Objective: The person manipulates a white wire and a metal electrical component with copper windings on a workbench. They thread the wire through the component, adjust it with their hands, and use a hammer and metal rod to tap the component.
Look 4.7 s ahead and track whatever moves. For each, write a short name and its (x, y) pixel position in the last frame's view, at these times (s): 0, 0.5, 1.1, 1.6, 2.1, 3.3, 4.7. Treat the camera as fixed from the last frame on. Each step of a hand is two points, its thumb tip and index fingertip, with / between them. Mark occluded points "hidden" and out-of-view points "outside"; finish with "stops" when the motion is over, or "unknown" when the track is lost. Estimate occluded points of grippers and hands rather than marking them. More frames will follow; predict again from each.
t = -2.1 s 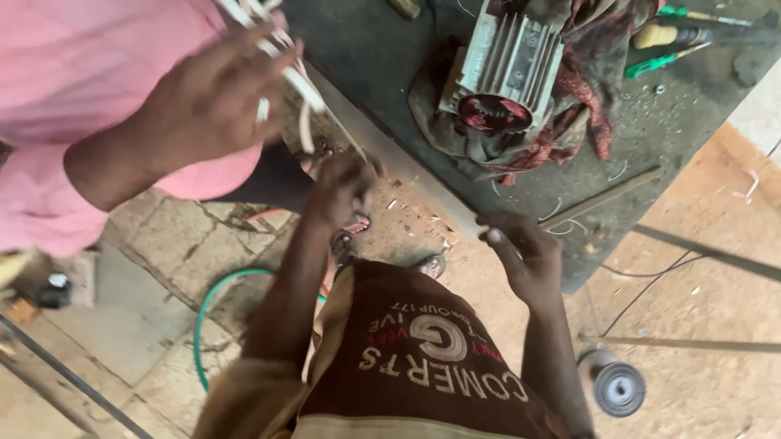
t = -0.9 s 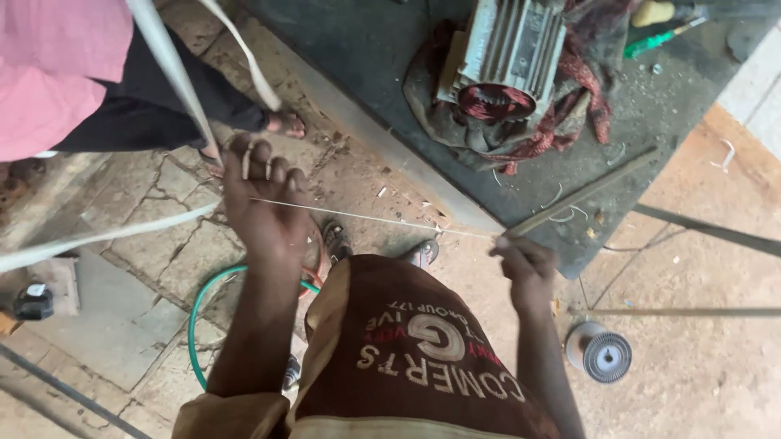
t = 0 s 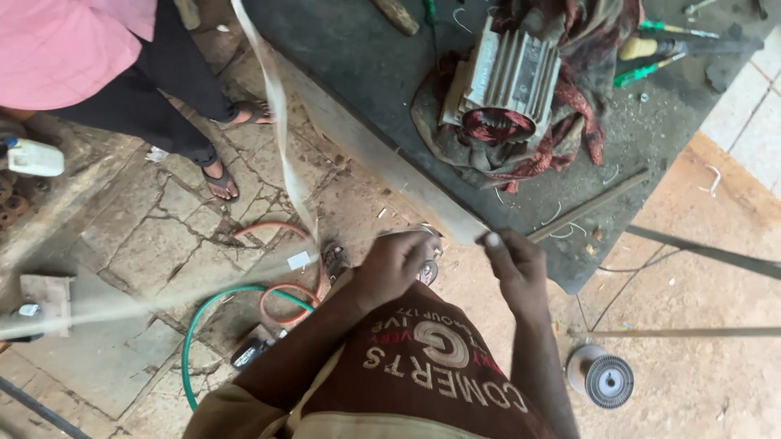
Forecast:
thin white wire: (451, 238) (330, 242) (409, 213) (477, 232) (385, 188) (337, 207) (461, 169)
left hand: (431, 240)/(437, 242) (456, 286)/(458, 266) (268, 154)/(280, 145) (377, 211)/(388, 213) (383, 190)/(401, 191) (369, 215)/(379, 212) (286, 162)/(288, 139)
right hand: (491, 236)/(481, 241) (372, 258)/(369, 244) (564, 272)/(558, 278) (565, 299)/(558, 296) (441, 237)/(437, 218) (370, 198)/(367, 192) (514, 210)/(503, 227)

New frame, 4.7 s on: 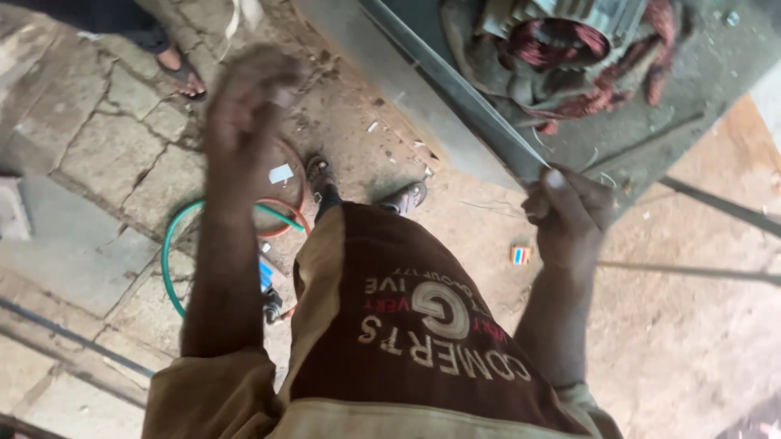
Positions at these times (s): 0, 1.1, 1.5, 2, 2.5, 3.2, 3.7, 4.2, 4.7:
thin white wire: (500, 118) (406, 72) (439, 80) (463, 140) (438, 60) (495, 35) (471, 36) (481, 74) (506, 135)
left hand: (289, 97)/(291, 64) (369, 61)/(396, 34) (364, 58)/(378, 52) outside (453, 10)/(458, 17) (402, 17)/(410, 13) (398, 5)/outside (400, 11)/outside (480, 145)/(536, 33)
right hand: (558, 176)/(539, 193) (466, 224)/(466, 252) (511, 217)/(513, 243) (496, 189)/(492, 218) (510, 192)/(500, 219) (564, 206)/(545, 228) (551, 203)/(533, 223) (540, 208)/(525, 230) (484, 236)/(508, 260)

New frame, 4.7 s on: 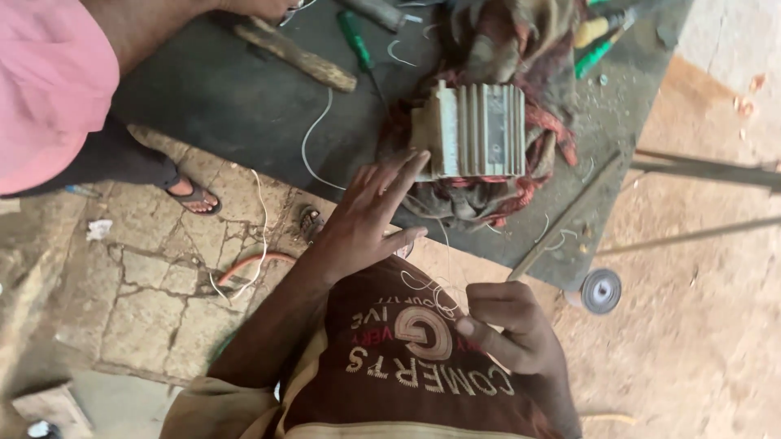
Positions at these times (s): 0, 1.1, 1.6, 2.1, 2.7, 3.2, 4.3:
thin white wire: (442, 232) (544, 393) (566, 362) (105, 353) hidden hidden (496, 250)
finned metal motor housing with copper windings: (471, 132) (471, 132) (471, 132) (471, 132) (471, 132) (534, 94) (594, 129)
grey and red cloth rag: (537, 104) (537, 104) (537, 104) (537, 104) (537, 104) (571, 139) (596, 190)
left hand: (429, 239)/(424, 157) (559, 372)/(575, 332) (197, 362)/(211, 363) (38, 412)/(27, 404) (441, 133)/(416, 75) (499, 101)/(498, 62) (475, 226)/(480, 201)
right hand: (462, 326)/(493, 333) (547, 433)/outside (703, 427)/(701, 409) (678, 429)/(678, 419) (511, 243)/(530, 219) (484, 195)/(495, 181) (508, 240)/(511, 218)

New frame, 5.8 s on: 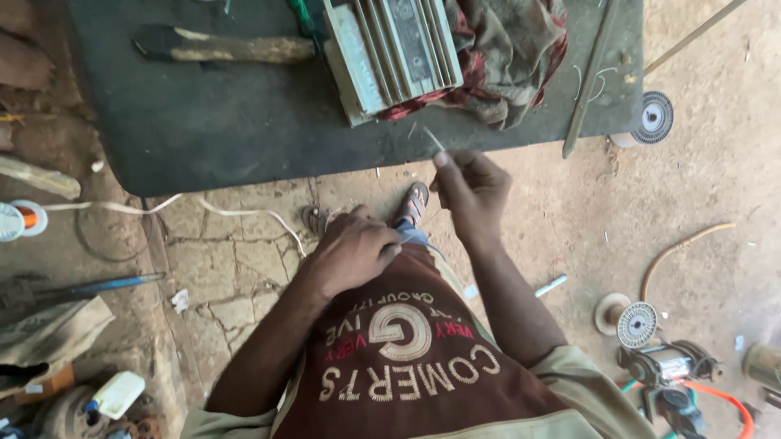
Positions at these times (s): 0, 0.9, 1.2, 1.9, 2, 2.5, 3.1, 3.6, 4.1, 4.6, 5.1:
thin white wire: (433, 141) (445, 128) (439, 125) (423, 131) (426, 130) (404, 203) (422, 140) (417, 138) (415, 152) (413, 164) (398, 150)
left hand: (397, 249)/(397, 244) (398, 247)/(394, 246) (403, 241)/(403, 236) (406, 238)/(406, 227) (406, 238)/(406, 226) (390, 215)/(395, 227) (354, 206)/(363, 221) (384, 205)/(368, 178) (433, 200)/(412, 158) (409, 159)/(407, 153) (384, 153)/(384, 148)
right hand: (443, 158)/(440, 163) (457, 140)/(456, 138) (441, 142)/(443, 141) (425, 143)/(428, 138) (426, 142)/(429, 138) (410, 141)/(425, 120) (428, 150)/(433, 142) (418, 147)/(431, 164) (425, 132)/(431, 148) (414, 124)/(425, 145) (426, 151)/(416, 116)

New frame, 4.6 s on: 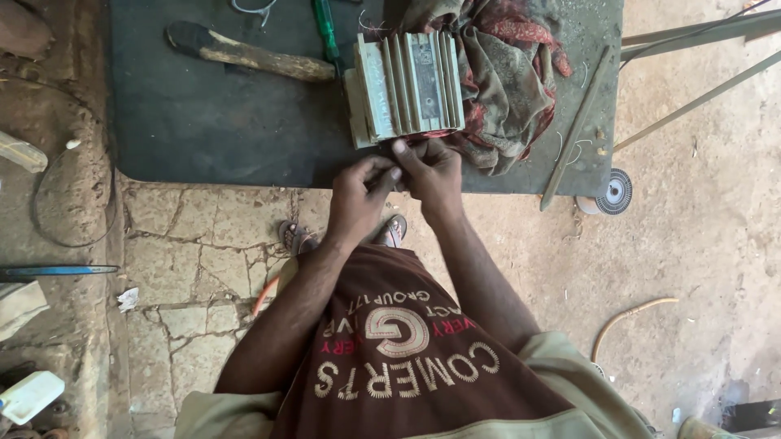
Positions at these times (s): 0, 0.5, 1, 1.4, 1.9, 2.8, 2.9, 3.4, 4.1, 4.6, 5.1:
thin white wire: (399, 180) (388, 165) (388, 159) (381, 154) (380, 149) (406, 154) (408, 156) (410, 147) (405, 144) (404, 149) (397, 163)
left hand: (396, 175)/(395, 170) (375, 165)/(376, 162) (368, 160)/(368, 155) (341, 150)/(342, 145) (349, 151)/(349, 145) (399, 177)/(396, 141) (402, 178)/(399, 137) (399, 172)/(394, 128) (399, 169)/(400, 126) (396, 170)/(397, 126) (372, 197)/(376, 169)
right hand: (406, 145)/(413, 166) (413, 170)/(410, 137) (424, 176)/(422, 134) (417, 174)/(411, 129) (416, 172)/(406, 128) (418, 172)/(415, 125) (417, 175)/(415, 127) (439, 155)/(440, 130) (419, 140)/(427, 137) (418, 153)/(424, 143) (408, 201)/(411, 195)

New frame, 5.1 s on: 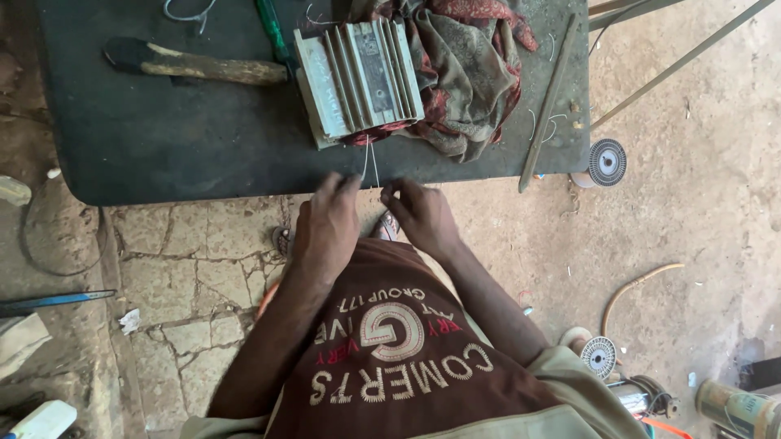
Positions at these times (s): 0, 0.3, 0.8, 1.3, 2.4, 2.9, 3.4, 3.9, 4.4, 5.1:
thin white wire: (372, 162) (372, 165) (367, 176) (369, 166) (364, 178) (369, 182) (379, 178) (385, 171) (371, 181) (353, 156)
left hand: (352, 200)/(352, 171) (362, 185)/(372, 160) (358, 166)/(367, 167) (372, 169)/(378, 157) (352, 166)/(351, 143) (357, 157)/(358, 141) (356, 158)/(360, 142) (353, 170)/(352, 163) (356, 166)/(356, 148) (343, 172)/(341, 158)
right hand: (388, 199)/(391, 192) (382, 216)/(381, 214) (418, 164)/(411, 163) (381, 179)/(380, 170) (377, 186)/(378, 185) (386, 189)/(384, 186) (398, 175)/(398, 182) (401, 171)/(400, 169) (387, 202)/(387, 201) (367, 157)/(376, 174)

